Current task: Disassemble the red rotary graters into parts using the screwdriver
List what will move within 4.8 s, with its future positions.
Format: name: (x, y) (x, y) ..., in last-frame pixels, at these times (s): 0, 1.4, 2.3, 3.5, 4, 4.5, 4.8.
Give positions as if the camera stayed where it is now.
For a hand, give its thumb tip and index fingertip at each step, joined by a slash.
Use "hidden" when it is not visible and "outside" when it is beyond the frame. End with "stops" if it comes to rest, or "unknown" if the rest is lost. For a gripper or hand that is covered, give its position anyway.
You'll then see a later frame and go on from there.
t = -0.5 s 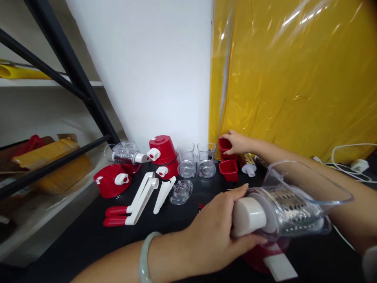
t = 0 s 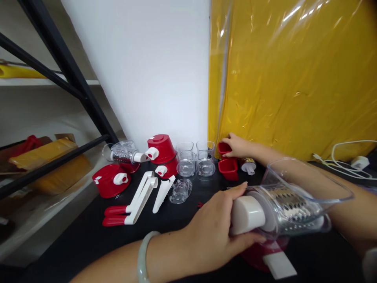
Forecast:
white crank handle with red grip: (246, 216) (244, 216) (202, 224) (196, 237) stops
metal grater drum: (289, 209) (289, 217) (297, 225) hidden (289, 162) (292, 164) (296, 165)
left hand: (265, 245)/(244, 186) (250, 226)/(247, 198) (216, 196)/(213, 184) (205, 198)/(210, 200) (209, 202)/(210, 204) (211, 198)/(211, 203) (209, 194)/(208, 199)
right hand: (224, 156)/(221, 144) (323, 251)/(306, 226) (309, 249)/(284, 228) unknown

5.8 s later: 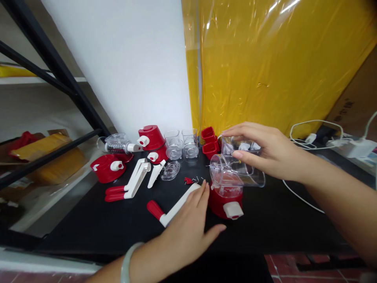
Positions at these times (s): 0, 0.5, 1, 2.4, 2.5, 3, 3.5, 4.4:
clear grater housing with hopper: (237, 165) (238, 166) (237, 165) (259, 170) (254, 170) (227, 179) stops
red grater base with white knob: (226, 200) (226, 200) (226, 200) (228, 192) (224, 191) (146, 128) (139, 110) (143, 119)
left hand: (221, 223)/(211, 184) (235, 222)/(217, 187) (235, 221)/(217, 189) (227, 211)/(226, 159) (223, 210)/(221, 157) (154, 132)/(135, 122) (136, 111)/(136, 102) (143, 133)/(146, 135)
right hand: (231, 156)/(222, 140) (227, 156)/(220, 141) (230, 159)/(219, 146) (256, 160)/(248, 149) (251, 160)/(244, 149) (233, 159)/(229, 149) (225, 147)/(218, 135) (140, 128)/(137, 108)

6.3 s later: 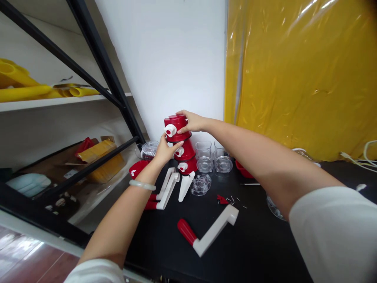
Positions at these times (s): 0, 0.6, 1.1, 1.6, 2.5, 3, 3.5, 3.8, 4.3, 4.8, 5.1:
white crank handle with red grip: (213, 232) (213, 232) (213, 232) (213, 232) (224, 217) (219, 216) (212, 212) (213, 183) (209, 192) (208, 188) (206, 186)
clear grater housing with hopper: (277, 206) (277, 206) (277, 206) (277, 206) (334, 171) (358, 156) (342, 157) (340, 162) stops
black and yellow screwdriver: (252, 184) (252, 184) (252, 184) (252, 184) (252, 184) (252, 184) (252, 184) (252, 184) (294, 183) (294, 189) (289, 175)
left hand: (182, 142)/(171, 132) (182, 140)/(172, 134) (182, 141)/(171, 134) (173, 151)/(151, 137) (226, 223)/(221, 220) (221, 218)/(219, 217) (220, 205)/(216, 206) (221, 177)/(216, 173) (223, 186)/(214, 172) (217, 186)/(212, 168) (213, 178)/(207, 166)
right hand: (179, 134)/(175, 115) (182, 136)/(175, 119) (183, 136)/(175, 118) (196, 136)/(183, 110) unknown

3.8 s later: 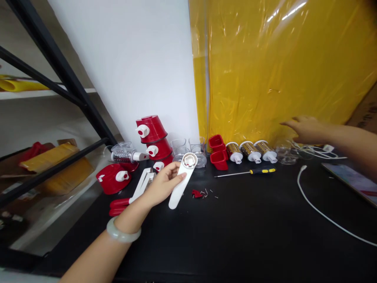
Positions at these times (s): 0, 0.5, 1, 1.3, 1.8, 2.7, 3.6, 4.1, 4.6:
white crank handle with red grip: (182, 181) (179, 190) (180, 186) (178, 184) (176, 178) stops
black and yellow screwdriver: (254, 171) (252, 172) (250, 177) (237, 164) (225, 171) (225, 172) (221, 163) (221, 163) (223, 167)
left hand: (189, 173)/(186, 170) (190, 182)/(185, 169) (187, 183)/(184, 166) (183, 175)/(180, 164) (177, 175)/(174, 161) (180, 178)/(175, 162) (181, 180)/(176, 165) stops
right hand: (289, 137)/(281, 125) (266, 173)/(264, 170) (265, 181)/(260, 178) (257, 175)/(252, 167) (249, 187)/(241, 179) (249, 189)/(243, 181) (260, 175)/(256, 165) (258, 179)/(261, 168) (258, 178)/(253, 174)

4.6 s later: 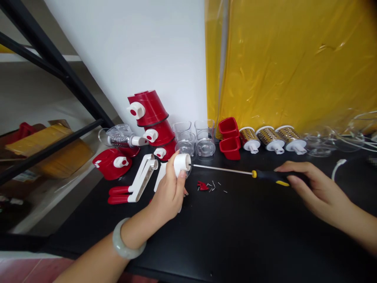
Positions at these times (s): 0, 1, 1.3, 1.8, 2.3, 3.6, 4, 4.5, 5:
white crank handle with red grip: (180, 171) (186, 174) (184, 173) (181, 171) (184, 173) (184, 173) (185, 174) stops
black and yellow screwdriver: (258, 175) (265, 170) (262, 170) (259, 171) (262, 170) (263, 168) stops
left hand: (182, 172)/(178, 154) (188, 176)/(184, 158) (185, 174)/(181, 156) (184, 173)/(178, 154) (186, 174)/(181, 156) (186, 174)/(182, 156) (187, 175)/(183, 157) stops
right hand: (287, 176)/(279, 170) (322, 160)/(283, 160) (295, 173)/(292, 159) (290, 174)/(287, 162) (292, 169)/(289, 161) (307, 173)/(295, 157) (298, 177)/(301, 159) (305, 176)/(302, 157) (321, 160)/(292, 159)

